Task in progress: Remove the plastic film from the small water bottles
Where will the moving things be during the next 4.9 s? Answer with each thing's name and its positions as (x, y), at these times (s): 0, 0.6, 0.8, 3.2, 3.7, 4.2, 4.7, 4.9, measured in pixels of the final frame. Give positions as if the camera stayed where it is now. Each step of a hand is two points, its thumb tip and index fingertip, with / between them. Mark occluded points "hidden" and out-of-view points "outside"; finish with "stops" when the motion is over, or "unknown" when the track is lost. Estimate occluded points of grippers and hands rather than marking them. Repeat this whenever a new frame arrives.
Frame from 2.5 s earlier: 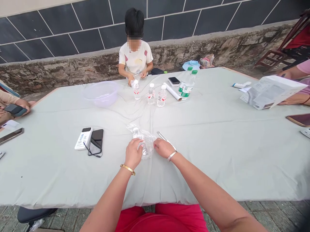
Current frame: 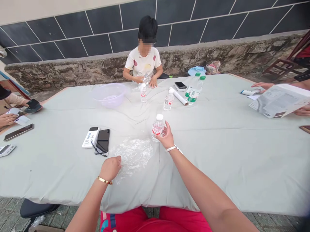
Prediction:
small water bottle with red label: (158, 128) (158, 98) stops
small water bottle with red label: (143, 93) (143, 93) (143, 93) (141, 96) (142, 140) (147, 154) (147, 157) (147, 157)
clear plastic film: (134, 157) (133, 173) (125, 161) (111, 100) stops
clear plastic film: (143, 92) (143, 92) (143, 92) (141, 95) (142, 139) (147, 152) (147, 156) (147, 156)
white utility knife: (176, 148) (176, 148) (176, 148) (176, 148) (176, 148) (172, 143) (156, 136) (152, 137)
left hand: (118, 165)/(120, 165) (134, 162)/(131, 160) (116, 146)/(113, 147) (106, 133)/(107, 130) (131, 162)/(133, 158) (148, 161)/(145, 151) stops
right hand: (155, 135)/(166, 122) (135, 185)/(129, 166) (133, 175)/(132, 177) (143, 108)/(147, 102) (145, 145)/(147, 146) (172, 148)/(174, 144) (159, 136)/(156, 138) (154, 137)/(151, 137)

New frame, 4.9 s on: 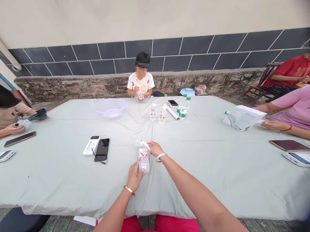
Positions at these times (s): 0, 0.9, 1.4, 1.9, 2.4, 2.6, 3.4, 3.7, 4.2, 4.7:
small water bottle with red label: (143, 158) (143, 157) (144, 158) (142, 157) (143, 157) (143, 157) (144, 158) (143, 159) (144, 153) (134, 156)
white utility knife: (147, 146) (168, 156) stops
left hand: (143, 168)/(140, 158) (139, 169)/(139, 161) (148, 174)/(145, 163) (144, 164)/(140, 162) (143, 164)/(137, 164) (143, 163)/(137, 161) (144, 163)/(139, 163) (141, 164)/(140, 155) (147, 166)/(149, 159) (134, 158)/(127, 151)
right hand: (149, 145)/(147, 145) (172, 160)/(171, 156) (149, 148)/(150, 148) (152, 146)/(150, 148) (151, 154)/(151, 149) (153, 156)/(153, 151) (152, 167)/(153, 158) (160, 169)/(156, 164) (147, 152)/(147, 145) (147, 159)/(148, 152)

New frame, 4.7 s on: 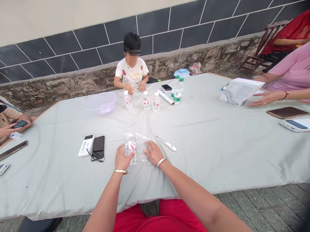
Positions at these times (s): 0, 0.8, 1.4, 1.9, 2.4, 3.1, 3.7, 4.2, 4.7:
small water bottle with red label: (131, 149) (127, 150) (124, 151) (126, 149) (140, 140) (153, 139) (146, 121) stops
clear plastic film: (139, 147) (133, 147) (142, 146) (139, 147) (129, 147) (133, 157) (128, 156) (120, 161) (126, 159)
right hand: (144, 150)/(145, 142) (146, 152)/(140, 148) (125, 146)/(124, 140) (124, 150)/(128, 139) (135, 144)/(139, 132) (152, 142)/(155, 140) (147, 128)/(149, 122) (130, 172)/(129, 171) (131, 152)/(130, 149)

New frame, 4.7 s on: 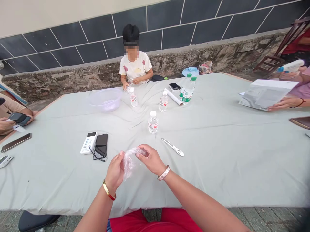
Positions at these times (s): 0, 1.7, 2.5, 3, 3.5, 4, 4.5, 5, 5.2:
small water bottle with red label: (153, 122) hidden (142, 83) stops
small water bottle with red label: (133, 97) (133, 97) (133, 97) (133, 97) (134, 95) (139, 113) (147, 147) (151, 147) (153, 146)
clear plastic film: (130, 160) (105, 99) (108, 104) (108, 104) (108, 104) (108, 104) hidden hidden hidden
clear plastic film: (133, 96) (133, 96) (133, 96) (133, 96) (134, 95) (138, 112) (146, 146) (151, 146) (152, 145)
white utility knife: (173, 147) (173, 147) (173, 147) (173, 147) (173, 147) (173, 147) (173, 147) (157, 132) (155, 127)
left hand: (123, 149)/(128, 154) (107, 97)/(104, 96) (141, 163)/(139, 167) (140, 162)/(139, 165) unknown

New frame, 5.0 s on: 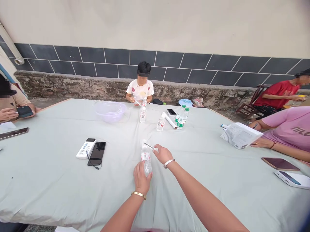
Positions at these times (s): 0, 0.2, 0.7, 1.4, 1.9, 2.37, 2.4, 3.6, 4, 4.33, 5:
small water bottle with red label: (146, 161) (147, 160) (147, 160) (149, 160) (146, 161) (148, 159) (148, 159) (134, 158) (133, 158) (135, 158) (142, 159)
white utility knife: (153, 148) (152, 144) (168, 167) (176, 167) stops
left hand: (149, 172)/(144, 161) (150, 173)/(148, 162) (139, 168)/(140, 164) (164, 198)/(170, 194) (147, 164)/(142, 157) (150, 174)/(142, 160) (150, 174)/(142, 160) (127, 158)/(125, 159) (128, 158)/(128, 162) (134, 157)/(130, 162) (128, 160)/(129, 162)
right hand: (155, 150)/(155, 149) (152, 146)/(151, 145) (171, 170)/(170, 170) (148, 164)/(145, 159) (162, 171)/(157, 165) (152, 163)/(156, 155) (153, 164)/(156, 156) (137, 162)/(138, 154) (140, 180)/(140, 182) (143, 175)/(143, 175) (143, 158)/(146, 153)

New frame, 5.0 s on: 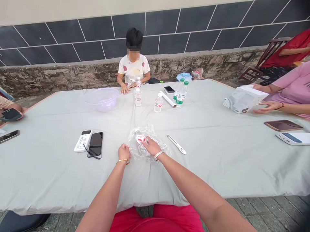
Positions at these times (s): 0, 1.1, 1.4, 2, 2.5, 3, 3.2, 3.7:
small water bottle with red label: (142, 142) (147, 135) (151, 131) (154, 123) stops
clear plastic film: (148, 144) (133, 146) (130, 145) (136, 152) (126, 159) (135, 158) (139, 155) (138, 153)
left hand: (128, 146)/(130, 147) (119, 153)/(117, 144) (108, 150)/(109, 153) (131, 167)/(139, 159) (118, 144)/(114, 144) (130, 151)/(130, 153) (139, 159)/(143, 157) (140, 167)/(146, 163)
right hand: (144, 142)/(146, 136) (145, 139)/(150, 130) (150, 135)/(153, 132) (151, 139)/(150, 136) (137, 175)/(134, 175) (135, 161)/(133, 153) (142, 156)/(137, 149) (141, 158)/(139, 149)

